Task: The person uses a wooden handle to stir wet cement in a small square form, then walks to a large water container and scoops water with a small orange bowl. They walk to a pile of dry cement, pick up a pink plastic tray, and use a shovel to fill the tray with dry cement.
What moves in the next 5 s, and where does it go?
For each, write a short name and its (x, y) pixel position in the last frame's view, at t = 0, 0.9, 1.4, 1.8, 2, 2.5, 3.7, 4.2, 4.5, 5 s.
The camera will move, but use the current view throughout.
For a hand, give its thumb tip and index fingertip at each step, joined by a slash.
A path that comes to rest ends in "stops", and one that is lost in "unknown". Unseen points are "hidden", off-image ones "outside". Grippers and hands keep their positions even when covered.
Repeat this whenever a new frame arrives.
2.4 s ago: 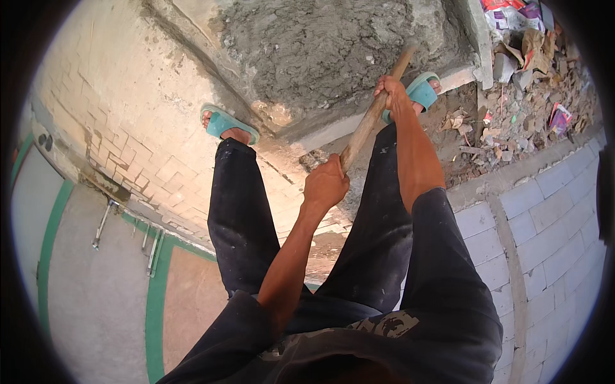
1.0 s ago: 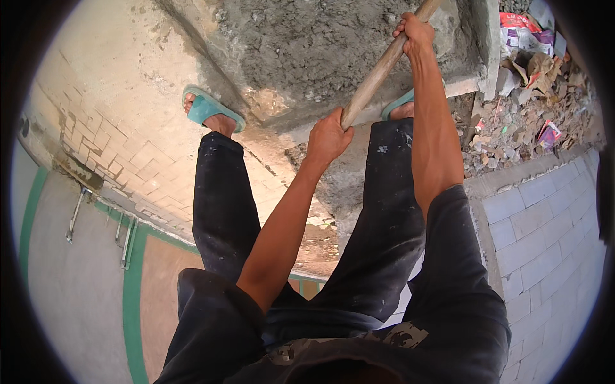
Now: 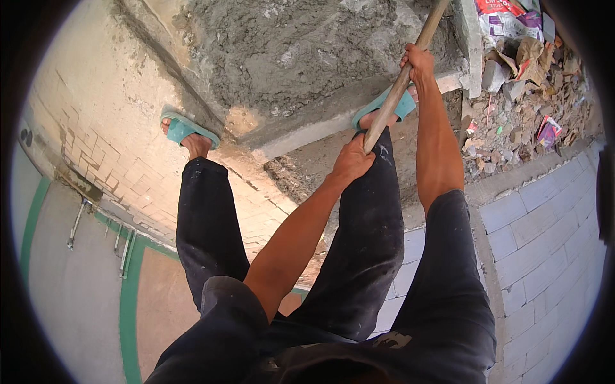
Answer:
wooden-handled hoe: (407, 75) (215, 149) (278, 90) outside (276, 48) (284, 51) outside (223, 81) (143, 22) (236, 85)
left hand: (368, 152)/(363, 141) (145, 231)/(140, 224) (267, 203)/(259, 198) (263, 100)/(255, 92) (261, 171)/(253, 165) (266, 211)/(257, 201) (185, 74)/(183, 70) (257, 214)/(251, 205) (176, 114)/(165, 111) (255, 207)/(241, 201)
right hand: (407, 47)/(410, 50) (206, 139)/(211, 142) (274, 67)/(281, 68) outside (272, 38)/(272, 42) (255, 66)/(267, 65) outside (220, 94)/(228, 91) (150, 7)/(159, 4) (228, 90)/(235, 91)

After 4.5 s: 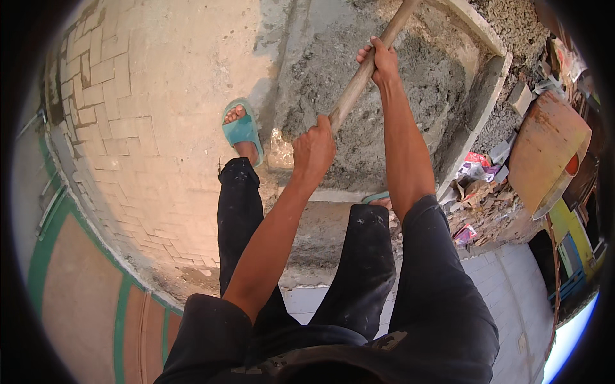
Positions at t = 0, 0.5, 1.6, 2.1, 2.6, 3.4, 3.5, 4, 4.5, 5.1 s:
wooden-handled hoe: (375, 56) (363, 152) (345, 174) (365, 180) (397, 122) (416, 165) (432, 158) (378, 183) (331, 207) (421, 195)
left hand: (332, 144)/(324, 132) (328, 240)/(323, 232) (251, 222)/(250, 211) (331, 258)/(323, 254) (351, 184)/(343, 176) (371, 223)/(366, 214) (386, 206)/(381, 197) (324, 234)/(319, 225) (264, 266)/(260, 257) (357, 242)/(352, 233)
right hand: (374, 42)/(375, 46) (347, 146)/(346, 149) (339, 162)/(339, 166) (352, 162)/(354, 165) (392, 93)/(392, 95) (410, 141)/(411, 143) (429, 131)/(431, 133) (374, 164)/(374, 167) (329, 188)/(330, 192) (414, 172)/(414, 174)

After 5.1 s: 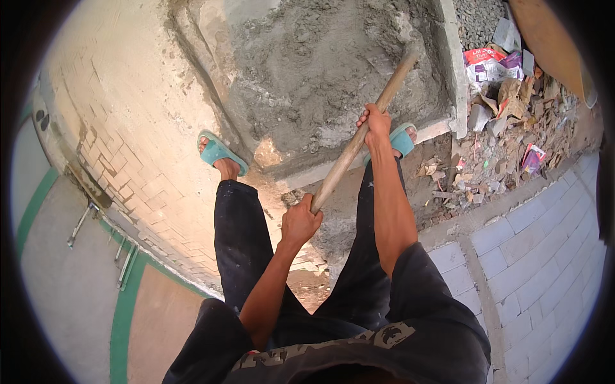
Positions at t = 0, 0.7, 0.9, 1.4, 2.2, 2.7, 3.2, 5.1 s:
wooden-handled hoe: (367, 128) (303, 158) (324, 140) (362, 78) (403, 64) (386, 70) (392, 75) (392, 75)
left hand: (317, 214)/(308, 205) (275, 252)/(267, 245) (288, 245)/(279, 236) (356, 116)/(347, 97) (409, 102)/(403, 90) (398, 117)/(384, 114) (521, 37)/(510, 29) unknown
right hand: (363, 105)/(368, 108) (290, 157)/(294, 159) (311, 144)/(317, 142) (422, 188)/(421, 184) (473, 234)/(470, 230) (542, 176)/(538, 173) (590, 141)/(586, 138) unknown

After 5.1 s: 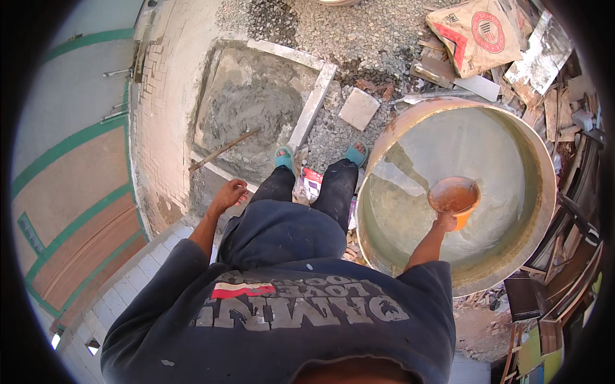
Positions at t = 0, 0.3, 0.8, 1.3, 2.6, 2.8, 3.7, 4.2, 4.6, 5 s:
small orange bucket: (454, 200) (441, 202) (373, 170) (239, 110) (232, 102) (237, 104) (388, 163) (388, 231) (386, 209) (366, 200)
left hand: (241, 190)/(243, 187) (233, 201)/(235, 198) (241, 214)/(245, 213) (220, 217)/(222, 214) (221, 218)/(223, 215) (231, 226)/(234, 222) (253, 241)/(255, 238) (217, 220)/(220, 216) (214, 230)/(216, 227) (215, 228)/(217, 225)
right hand: (449, 209)/(446, 212) (436, 226)/(435, 220) (387, 215)/(395, 201) (264, 112)/(270, 106) (250, 97)/(259, 95) (257, 97)/(265, 93) (401, 199)/(405, 189) (396, 230)/(398, 225) (404, 207)/(401, 201) (357, 174)/(364, 172)

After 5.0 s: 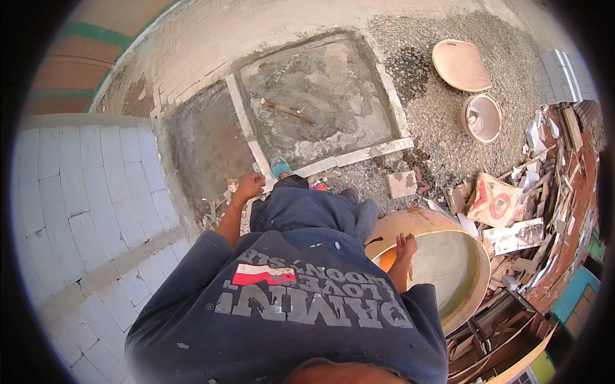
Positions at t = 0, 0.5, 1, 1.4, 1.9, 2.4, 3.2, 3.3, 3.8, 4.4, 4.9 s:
wooden-handled hoe: (287, 110) (287, 110) (287, 110) (297, 114) (294, 101) stops
left hand: (264, 182)/(264, 180) (263, 144)/(265, 140) (273, 113)/(278, 108) (272, 113)/(279, 109) (274, 90)/(280, 90) (268, 83)/(276, 82) outside outside outside outside outside
right hand: (410, 234)/(409, 235) (363, 153)/(365, 154) (313, 132)/(316, 133) (285, 171)/(285, 173) (280, 119)/(279, 122) (283, 87)/(280, 92) (258, 51)/(261, 57) (249, 43)/(251, 48) (293, 11)/(291, 13) outside/(378, 1) (409, 16)/(407, 19)

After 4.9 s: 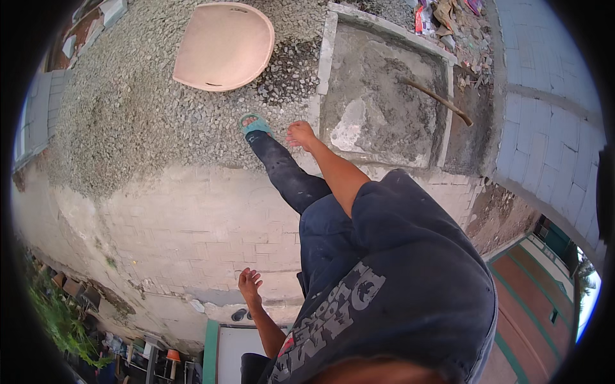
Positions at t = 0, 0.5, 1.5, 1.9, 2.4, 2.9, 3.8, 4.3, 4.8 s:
pink plastic tray: (224, 47) (244, 49) (185, 125) (106, 155) (61, 185) (54, 174) (32, 178) (27, 180) (23, 188)
left hand: (251, 273)/(250, 269) (257, 298)/(262, 298) (155, 267)/(157, 265) (132, 278)/(132, 275) (95, 263)/(96, 261) (60, 247)/(61, 245) (36, 241)/(36, 240) (33, 235)/(33, 234) (31, 237)/(31, 236)
right hand: (288, 128)/(288, 127) (246, 75)/(250, 83) (170, 130)/(170, 133) (84, 174)/(86, 175) (43, 194)/(43, 198) (40, 186)/(41, 188) unknown

